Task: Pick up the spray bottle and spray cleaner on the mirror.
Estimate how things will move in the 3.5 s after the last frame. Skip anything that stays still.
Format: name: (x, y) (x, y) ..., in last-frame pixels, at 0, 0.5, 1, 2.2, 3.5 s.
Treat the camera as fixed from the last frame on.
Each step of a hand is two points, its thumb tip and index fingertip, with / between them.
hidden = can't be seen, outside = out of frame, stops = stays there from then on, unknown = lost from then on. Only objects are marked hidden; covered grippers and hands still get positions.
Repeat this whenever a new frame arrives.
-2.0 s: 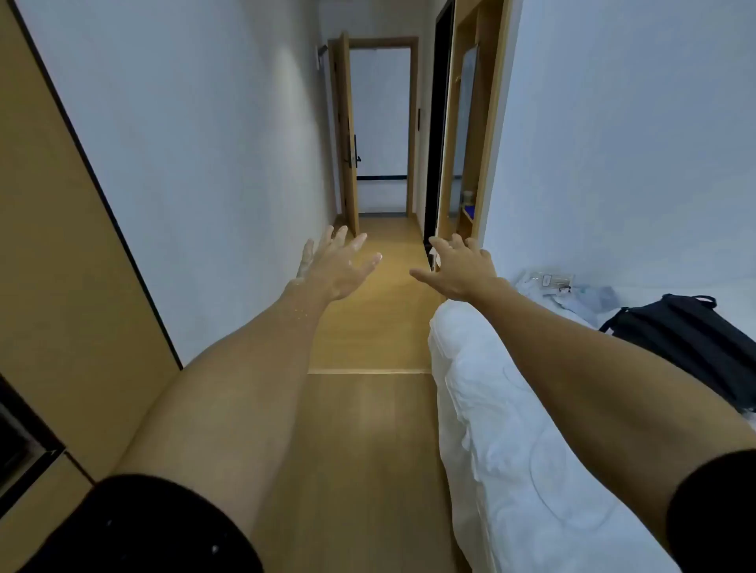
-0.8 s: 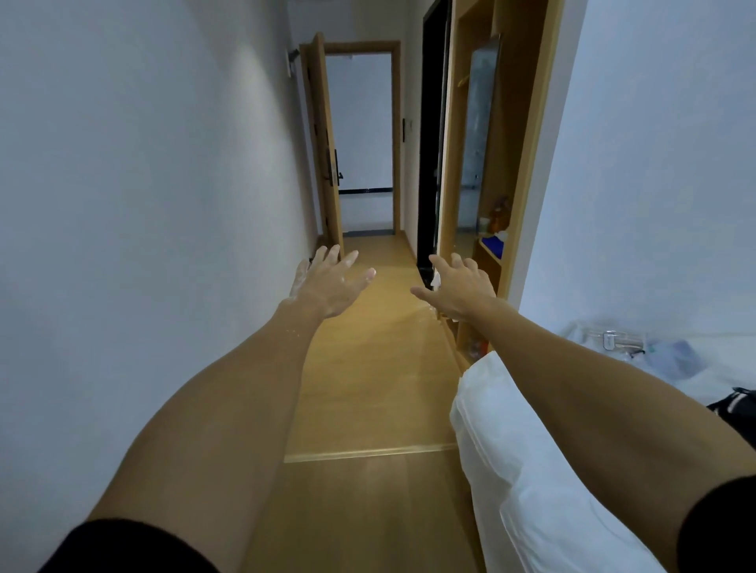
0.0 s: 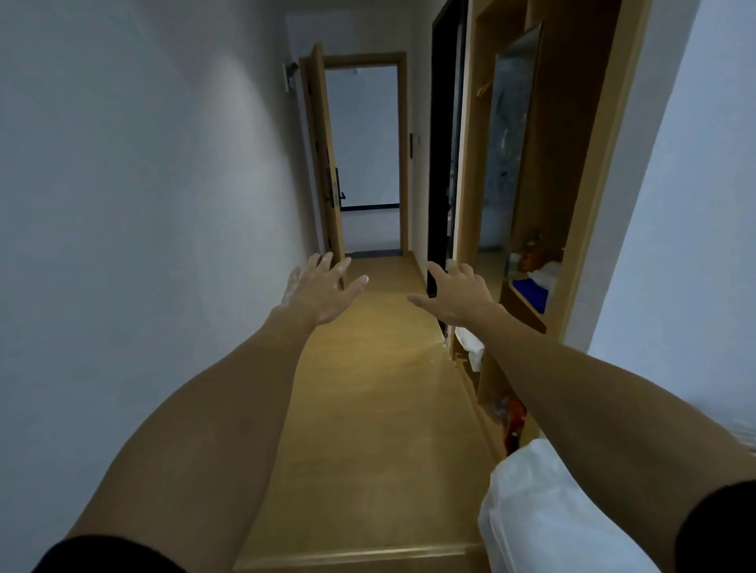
left hand: (363, 278)/(345, 255) (342, 229)/(332, 216) (361, 205)/(354, 195) (385, 175)/(386, 166) (510, 166)/(524, 156)
right hand: (410, 294)/(430, 261) (377, 243)/(395, 222) (387, 214)/(400, 199) (407, 181)/(423, 170) (528, 182)/(561, 166)

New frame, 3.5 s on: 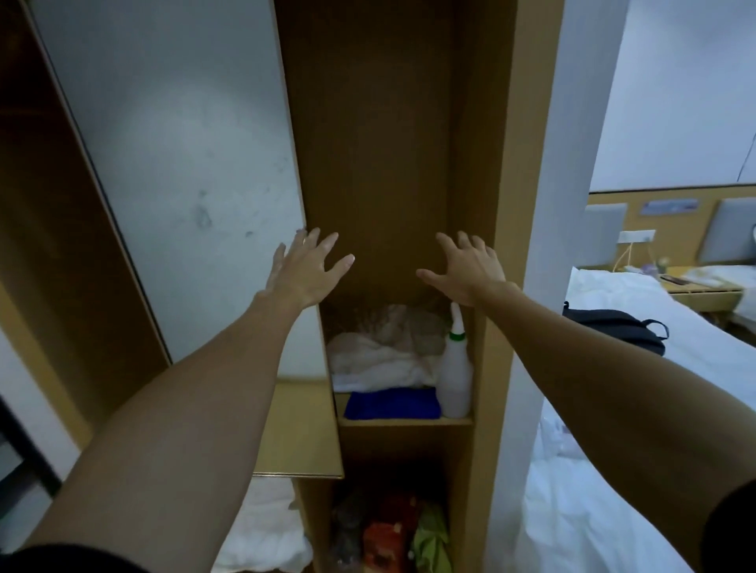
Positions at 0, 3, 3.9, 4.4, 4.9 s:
white spray bottle with green collar: (455, 372) (428, 318) (394, 408) (246, 424) (75, 400)
left hand: (350, 254)/(333, 230) (448, 351)/(425, 306) (430, 473)/(383, 374) (241, 520)/(249, 399) (70, 470)/(94, 373)
right hand: (418, 268)/(441, 230) (410, 252)/(433, 236) (364, 317)/(400, 286) (191, 321)/(221, 290) outside

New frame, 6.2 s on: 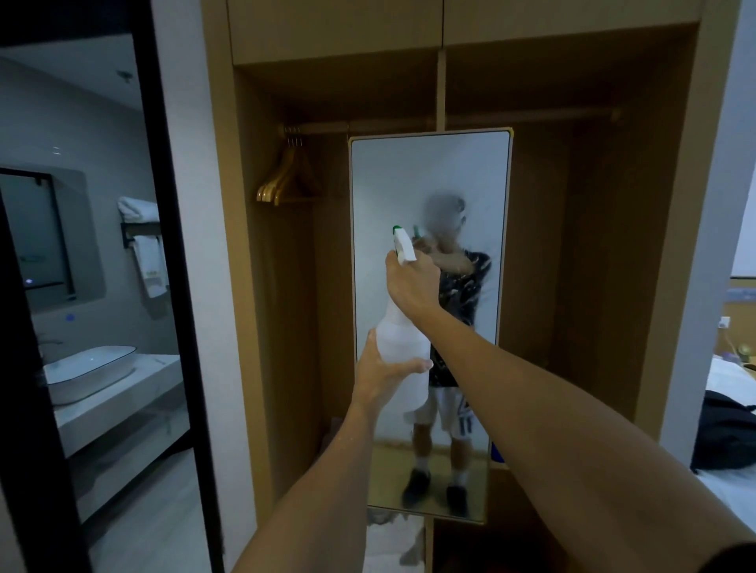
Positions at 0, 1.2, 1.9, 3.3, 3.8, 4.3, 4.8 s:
white spray bottle with green collar: (403, 341) (446, 340) (466, 357) (453, 414) (410, 419) (404, 425) (405, 460)
left hand: (434, 368)/(404, 325) (477, 361)/(442, 320) (495, 386)/(465, 342) (484, 440)/(447, 396) (441, 443)/(409, 405) (437, 450)/(403, 411) (433, 491)/(402, 445)
right hand: (392, 249)/(392, 266) (433, 250)/(449, 254) (467, 275)/(467, 280) (444, 333)/(446, 337) (395, 335)/(401, 340) (395, 344)/(396, 346) (393, 378)/(394, 380)

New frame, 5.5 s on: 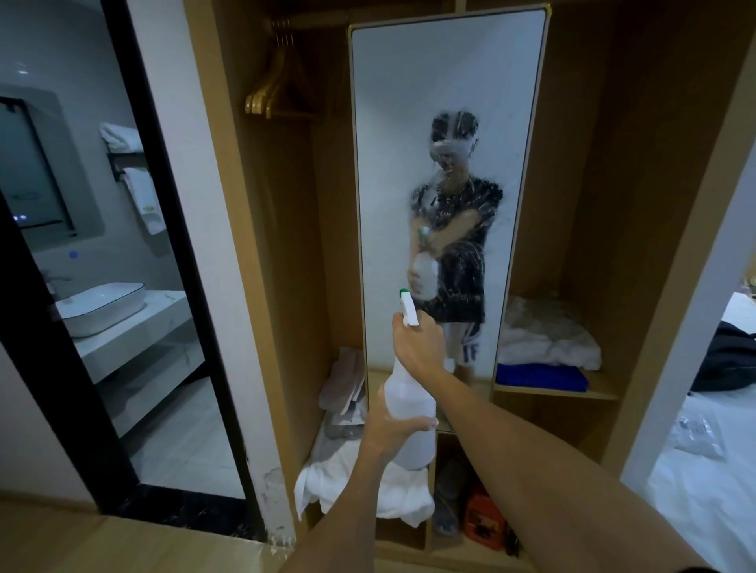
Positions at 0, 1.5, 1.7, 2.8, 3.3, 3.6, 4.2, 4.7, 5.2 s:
white spray bottle with green collar: (411, 397) (472, 391) (474, 389) (472, 451) (450, 449) (425, 453) (406, 456) (405, 457) (463, 450)
left hand: (441, 422)/(405, 382) (501, 418)/(470, 380) (502, 418)/(470, 378) (501, 478)/(461, 434) (480, 475)/(440, 435) (457, 479)/(410, 437) (433, 481)/(393, 440) (431, 483)/(392, 443) (492, 482)/(449, 432)
right hand: (400, 312)/(402, 324) (473, 303)/(475, 315) (470, 303)/(472, 314) (471, 364)/(472, 372) (440, 368)/(444, 373) (416, 373)/(418, 374) (394, 374)/(399, 381) (396, 377)/(398, 383) (461, 369)/(463, 373)

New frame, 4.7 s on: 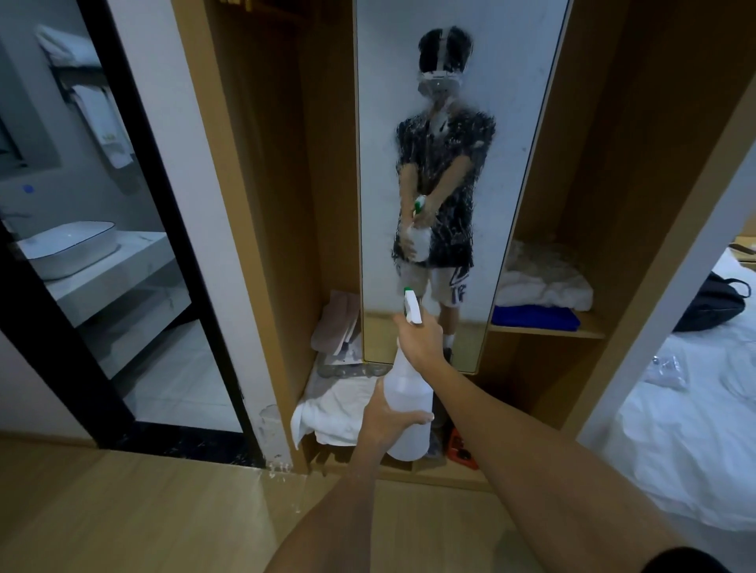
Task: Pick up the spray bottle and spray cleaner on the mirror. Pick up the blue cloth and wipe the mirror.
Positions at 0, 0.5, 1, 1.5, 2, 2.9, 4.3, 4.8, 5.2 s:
white spray bottle with green collar: (409, 391) (466, 383) (584, 379) (628, 347) (602, 298) (607, 273) (595, 288) stops
left hand: (435, 414)/(394, 378) (495, 412)/(451, 368) (613, 414)/(574, 363) (656, 373)/(610, 332) (617, 313)/(586, 288) (635, 275)/(595, 271) (594, 301)/(569, 276) (568, 256)/(556, 260) (558, 285)/(543, 281)
right hand: (400, 315)/(402, 321) (469, 306)/(470, 310) (604, 305)/(605, 308) (650, 280)/(645, 285) (611, 244)/(611, 248) (613, 221)/(609, 228) (604, 242)/(622, 242) (625, 214)/(650, 208) (564, 242)/(563, 237)

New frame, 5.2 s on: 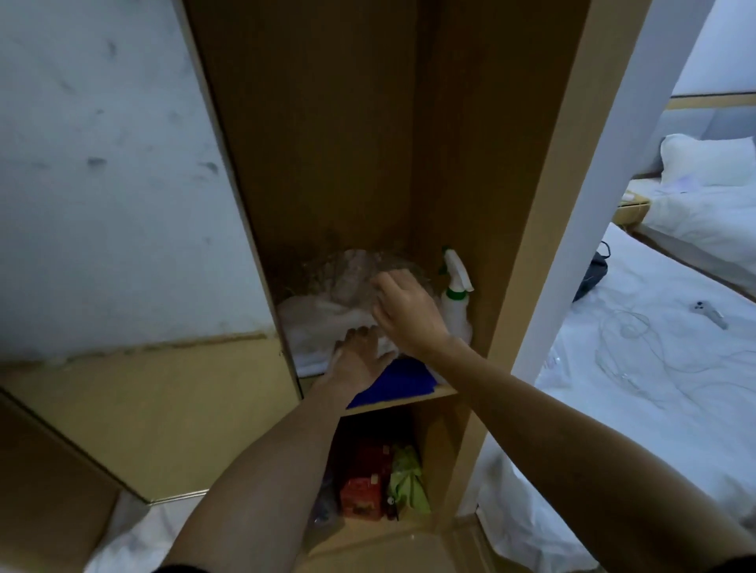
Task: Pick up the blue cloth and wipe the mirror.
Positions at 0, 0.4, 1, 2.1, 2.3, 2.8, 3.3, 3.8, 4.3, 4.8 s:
blue cloth: (396, 380) (396, 380) (383, 374) (380, 379) (378, 377) (374, 378) (373, 425) outside outside outside
left hand: (395, 345)/(380, 334) (381, 405)/(368, 375) (366, 381)/(367, 373) (372, 409)/(367, 388) (366, 393)/(364, 382) (364, 388)/(361, 375) (366, 397)/(353, 392) (318, 568)/(279, 539) outside outside
right hand: (377, 297)/(375, 290) (383, 369)/(387, 357) (400, 379)/(395, 368) (388, 395)/(390, 376) (392, 379)/(395, 376) (399, 373)/(394, 369) (402, 394)/(400, 389) (383, 542)/(391, 533) outside outside

